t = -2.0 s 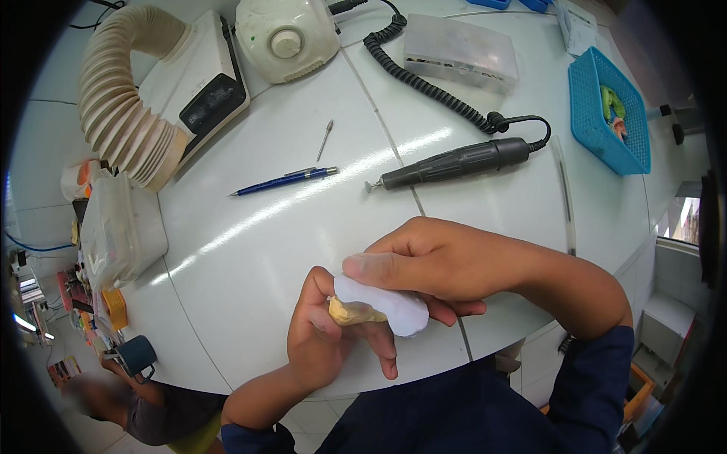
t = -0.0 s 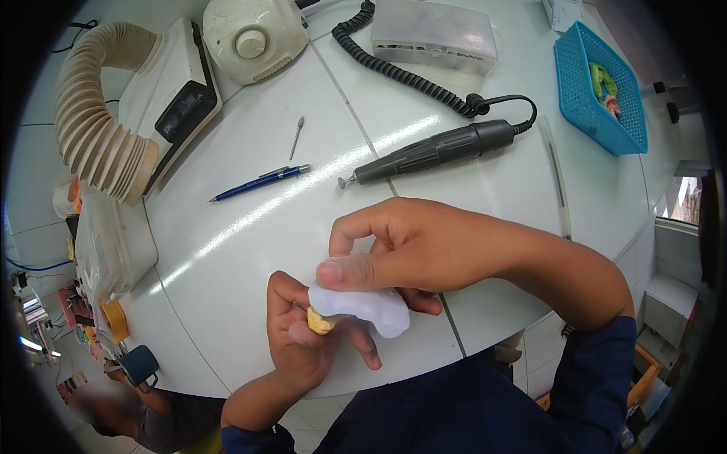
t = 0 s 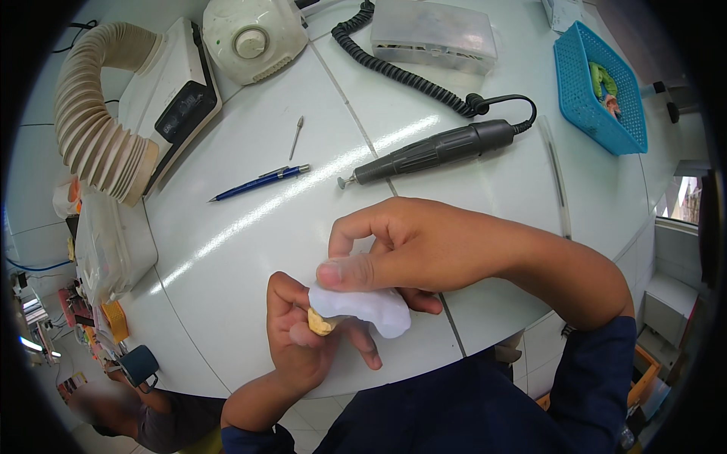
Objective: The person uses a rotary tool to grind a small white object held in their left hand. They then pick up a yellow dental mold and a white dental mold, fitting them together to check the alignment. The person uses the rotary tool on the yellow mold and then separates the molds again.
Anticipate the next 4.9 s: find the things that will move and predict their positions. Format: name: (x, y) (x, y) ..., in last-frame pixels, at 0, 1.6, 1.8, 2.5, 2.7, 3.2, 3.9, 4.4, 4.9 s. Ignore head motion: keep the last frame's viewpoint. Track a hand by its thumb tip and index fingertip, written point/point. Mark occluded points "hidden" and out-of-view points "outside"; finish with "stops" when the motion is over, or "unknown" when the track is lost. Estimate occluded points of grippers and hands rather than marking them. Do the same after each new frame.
yellow dental mold: (321, 322) (314, 271) (312, 269) (312, 279) (314, 276) (324, 274) (325, 287) (322, 287) (346, 290)
white dental mold: (363, 306) (388, 280) (401, 272) (396, 278) stops
dark gray rotary handpiece: (435, 151) (435, 151) (435, 151) (411, 151) (391, 182) (398, 234) (404, 249) (402, 250) (406, 306)
left hand: (294, 330)/(311, 295) (298, 306)/(307, 251) (300, 309)/(311, 243) (332, 295)/(295, 245) (330, 289)/(295, 245) (327, 289)/(307, 244) (339, 300)/(310, 269) (340, 299)/(312, 267) (369, 308)/(353, 258)
right hand: (323, 274)/(359, 291) (401, 299)/(412, 247) (408, 281)/(413, 235) (412, 170)/(387, 140) (398, 198)/(367, 169) (372, 281)/(376, 232) (377, 292)/(388, 251) (385, 287)/(382, 252) (393, 297)/(359, 284)

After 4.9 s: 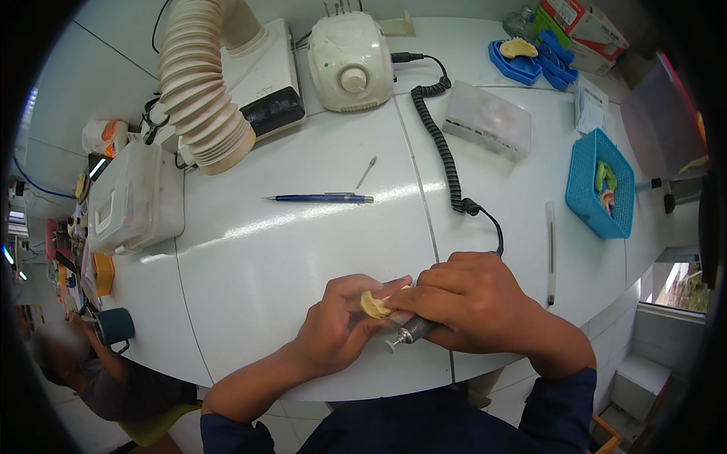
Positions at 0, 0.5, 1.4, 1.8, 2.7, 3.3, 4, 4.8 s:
yellow dental mold: (374, 305) (379, 302) (379, 290) (388, 300) (389, 313) (389, 303) (389, 295) (384, 305)
dark gray rotary handpiece: (429, 322) (427, 321) (443, 297) (443, 307) (437, 324) (466, 296) (470, 222) (470, 222)
left hand: (389, 324)/(387, 281) (387, 315)/(375, 279) (375, 315)/(397, 257) (386, 322)/(408, 282) (398, 351)/(403, 286) (363, 302)/(409, 291) (385, 330)/(401, 276) (390, 342)/(400, 279)
right hand: (415, 317)/(397, 299) (419, 317)/(393, 295) (434, 295)/(413, 274) (429, 308)/(407, 286) (429, 307)/(407, 285) (429, 295)/(432, 263) (435, 269)/(427, 247) (427, 306)/(412, 284)

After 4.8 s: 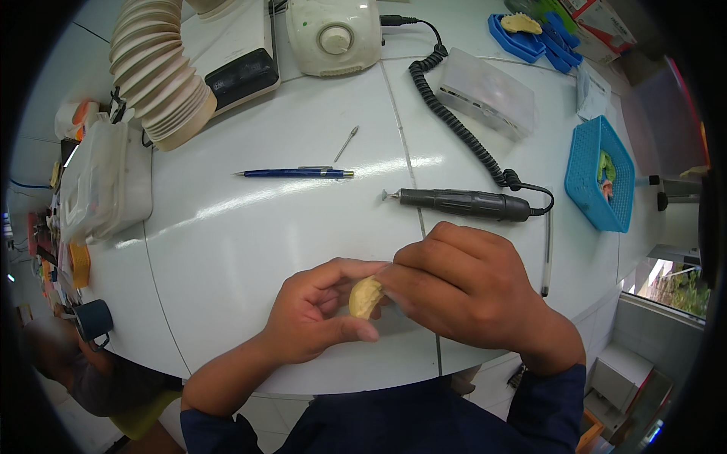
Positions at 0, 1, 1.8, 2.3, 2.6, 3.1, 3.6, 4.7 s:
left hand: (372, 339)/(383, 266) (369, 347)/(385, 271) (368, 349)/(383, 271) (364, 346)/(382, 271) (350, 337)/(382, 274) (364, 339)/(384, 271) (365, 339)/(384, 268) (373, 345)/(389, 271)
right hand: (414, 298)/(398, 273) (412, 297)/(404, 278) (411, 298)/(402, 279) (412, 300)/(403, 283) (411, 301)/(396, 282) (406, 299)/(407, 285) stops

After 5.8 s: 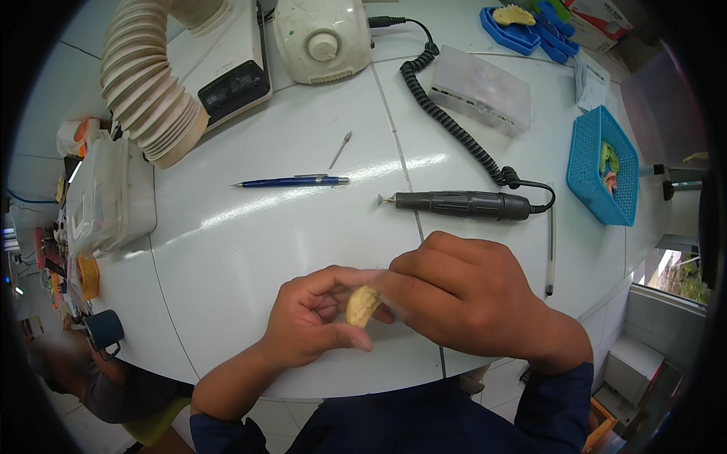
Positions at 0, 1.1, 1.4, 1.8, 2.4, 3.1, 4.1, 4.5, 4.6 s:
left hand: (369, 346)/(380, 274) (373, 343)/(382, 274) (374, 341)/(383, 276) (349, 313)/(374, 292) (352, 319)/(374, 289) (352, 315)/(372, 290) (367, 322)/(374, 287) (368, 328)/(375, 291) (366, 329)/(374, 291)
right hand: (405, 301)/(399, 284) (405, 299)/(396, 283) (405, 301)/(400, 285) (400, 300)/(389, 283) (399, 295)/(389, 281) (397, 294)/(388, 280) (397, 296)/(384, 278) (400, 298)/(387, 282) (402, 297)/(390, 281)

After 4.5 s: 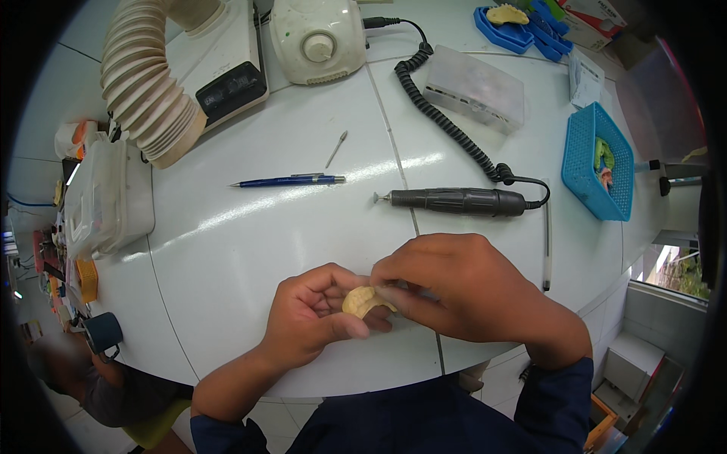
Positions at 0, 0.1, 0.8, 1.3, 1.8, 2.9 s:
yellow dental mold: (363, 300) (365, 299) (319, 242) (329, 235) stops
dark gray rotary handpiece: (458, 201) (458, 201) (458, 201) (458, 201) (458, 201) (418, 278)
small white dental crown: hidden hidden (402, 286) (385, 295) (371, 295) hidden
left hand: (365, 325)/(371, 289) (363, 326)/(371, 289) (346, 273)/(322, 221) (358, 293)/(348, 260) (367, 305)/(363, 295) (359, 318)/(361, 306)
right hand: (396, 295)/(383, 279) (398, 294)/(387, 278) (411, 294)/(400, 280) (397, 303)/(385, 292) (378, 304)/(370, 295) (388, 311)/(403, 267)

